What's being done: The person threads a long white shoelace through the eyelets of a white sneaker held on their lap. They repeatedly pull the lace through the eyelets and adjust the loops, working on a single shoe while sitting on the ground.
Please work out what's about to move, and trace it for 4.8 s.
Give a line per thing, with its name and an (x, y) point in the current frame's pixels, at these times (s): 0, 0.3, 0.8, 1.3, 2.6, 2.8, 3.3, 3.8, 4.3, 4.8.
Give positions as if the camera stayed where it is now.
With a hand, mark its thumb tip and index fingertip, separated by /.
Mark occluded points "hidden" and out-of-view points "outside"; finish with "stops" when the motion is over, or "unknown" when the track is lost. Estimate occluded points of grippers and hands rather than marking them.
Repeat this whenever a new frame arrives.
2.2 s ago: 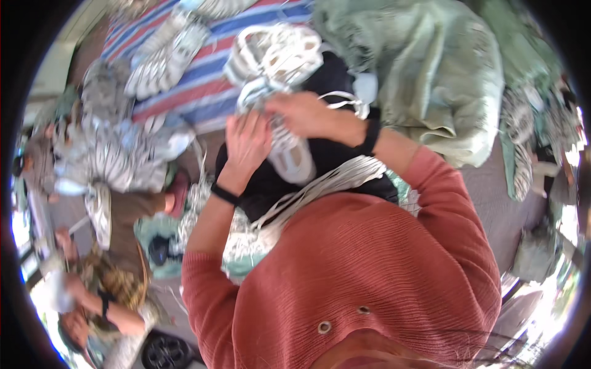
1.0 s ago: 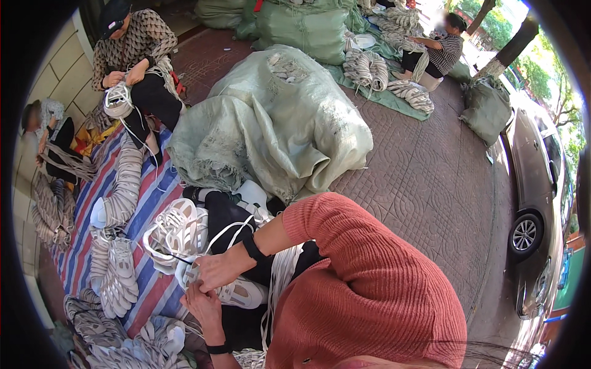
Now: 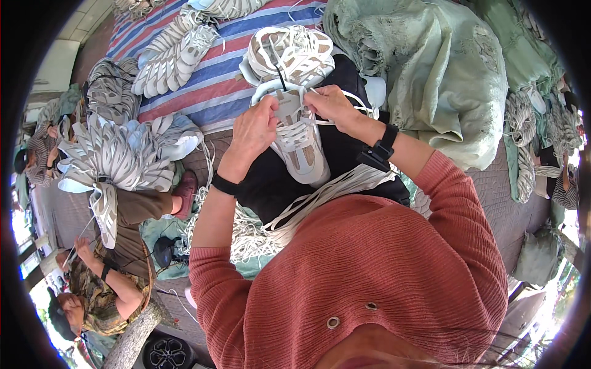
white and beige sneaker upper: (295, 132) (294, 135) (299, 135) (297, 137) (292, 135) (291, 133) (291, 130) (287, 126) (326, 137) (327, 140)
long white shoelace: (295, 133) (295, 133) (297, 139) (296, 140) (296, 136) (297, 136) (294, 135) (293, 134) (287, 141) (284, 138)
left hand: (275, 119)/(271, 108) (277, 124)/(274, 119) (281, 125)/(278, 122) (280, 130)/(279, 125) (311, 169)/(309, 165) (310, 169)/(307, 164) (317, 168)/(316, 163) (320, 168)/(322, 163) (270, 125)/(268, 118) (273, 125)/(272, 118)
right hand: (306, 99)/(313, 111) (308, 109)/(314, 113) (301, 119)/(298, 117) (302, 128)/(306, 127) (300, 115)/(303, 114) (302, 117)/(303, 115) (300, 119)/(304, 120) (298, 117)/(299, 122) (284, 119)/(286, 117) (285, 119)/(286, 117)

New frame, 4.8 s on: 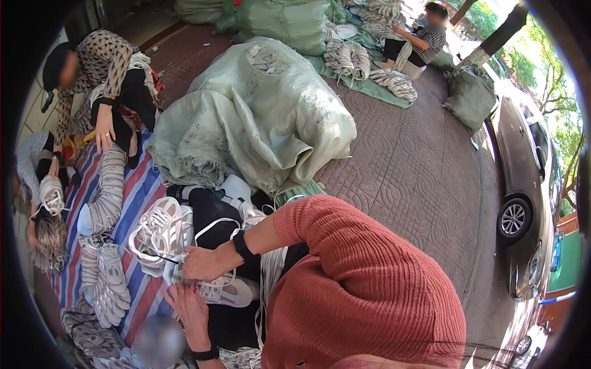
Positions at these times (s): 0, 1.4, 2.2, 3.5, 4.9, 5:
white and beige sneaker upper: (212, 284) (188, 304) (192, 307) (210, 289) stops
long white shoelace: (212, 289) (208, 291) (205, 293) (215, 288) (212, 273) (209, 273)
left hand: (195, 291)/(190, 287) (190, 300)/(188, 298) outside (200, 298)/(198, 301) (195, 286)/(182, 277) (199, 283)/(186, 277)
right hand: (199, 278)/(199, 275) (203, 282)/(196, 284) (318, 294)/(318, 289) (197, 287)/(195, 288) (187, 106)/(180, 114) (201, 206)/(208, 217)

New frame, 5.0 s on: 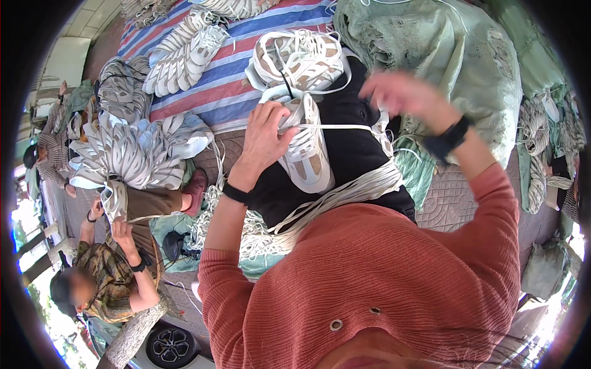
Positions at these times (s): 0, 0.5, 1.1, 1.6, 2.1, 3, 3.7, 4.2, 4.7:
white and beige sneaker upper: (301, 141) (300, 142) (297, 142) (305, 143) (305, 142) (298, 143) (292, 141) (296, 145) (288, 148)
long white shoelace: (308, 131) (309, 125) (298, 136) (303, 144) (300, 142) (286, 133) (288, 129) (260, 132) (290, 141)
left hand: (292, 129)/(288, 114) (277, 121)/(277, 119) (241, 150)/(238, 150) (295, 129)/(295, 122) (283, 121)/(284, 117) (87, 132)/(91, 125) (75, 125)/(75, 128) (113, 205)/(113, 198) (212, 187)/(210, 183)
right hand: (370, 79)/(363, 92) (413, 75)/(406, 72) (379, 95)/(370, 92) (313, 126)/(314, 131) (307, 119)/(301, 104) (304, 135)/(303, 134) (320, 136)/(314, 131) (270, 153)/(270, 144) (453, 97)/(447, 96)

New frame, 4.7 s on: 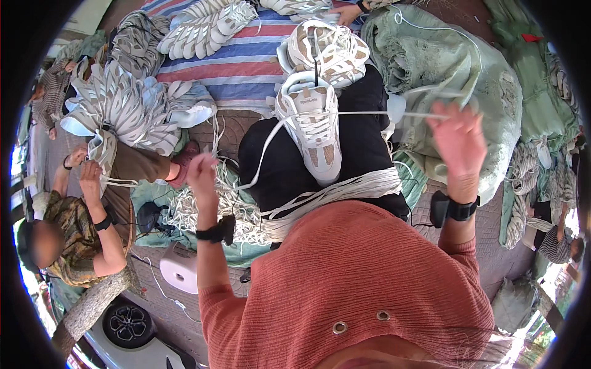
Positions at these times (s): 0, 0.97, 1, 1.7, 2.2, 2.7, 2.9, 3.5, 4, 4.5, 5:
left hand: (210, 158)/(208, 154) (292, 121)/(291, 125) (292, 120)/(292, 126) (288, 123)/(290, 128) (293, 128)/(280, 118) (284, 119)/(286, 114) (293, 112)/(294, 106) (298, 117)/(301, 111) (292, 123)/(294, 114) (287, 116)/(290, 107) (287, 113)/(296, 107)
right hand: (471, 115)/(467, 113) (308, 107)/(297, 106) (308, 108)/(298, 107) (303, 118)/(295, 113) (305, 118)/(299, 113) (446, 34)/(439, 32) (453, 49)/(447, 49) (333, 108)/(334, 110) (321, 93)/(313, 90) (317, 99)/(315, 88) (316, 91)/(319, 84)

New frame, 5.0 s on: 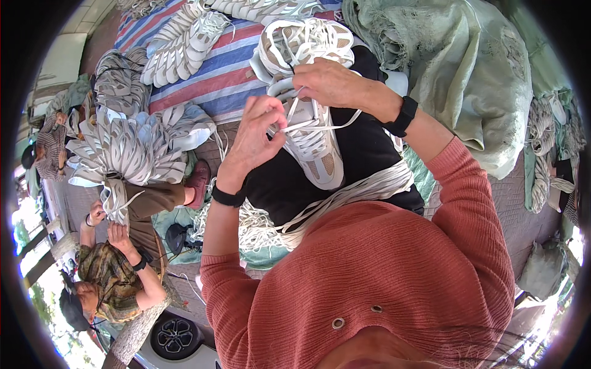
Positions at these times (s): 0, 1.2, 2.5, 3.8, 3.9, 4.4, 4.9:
long white shoelace: (309, 132) (313, 136) (312, 136) (274, 134) (263, 141) (293, 142) (312, 123)
left hand: (275, 131)/(282, 123) (304, 116)/(303, 107) (291, 111)/(288, 109) (128, 111)/(132, 110) (128, 116)/(132, 110) (199, 171)/(202, 164) (277, 132)/(275, 129)
right hand: (301, 97)/(302, 89) (331, 117)/(330, 114) (320, 117)/(311, 99) (281, 129)/(289, 115) (285, 124)/(295, 111) (306, 148)/(298, 146) (417, 47)/(409, 46)

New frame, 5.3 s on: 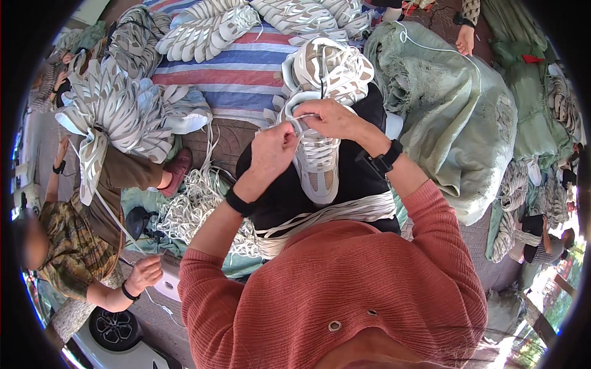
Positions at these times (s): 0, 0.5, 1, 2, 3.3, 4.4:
white and beige sneaker upper: (315, 149) (314, 149) (315, 146) (319, 145) (313, 149) (257, 72)
left hand: (292, 137)/(289, 136) (291, 135)/(286, 142) (286, 150)/(286, 143) (200, 94)/(185, 87) (244, 158)/(235, 141) (324, 148)/(282, 117)
right hand: (307, 121)/(297, 118) (304, 136)/(297, 124) (402, 66)/(394, 65) (341, 129)/(341, 133) (348, 178)/(342, 128) (254, 56)/(257, 55)

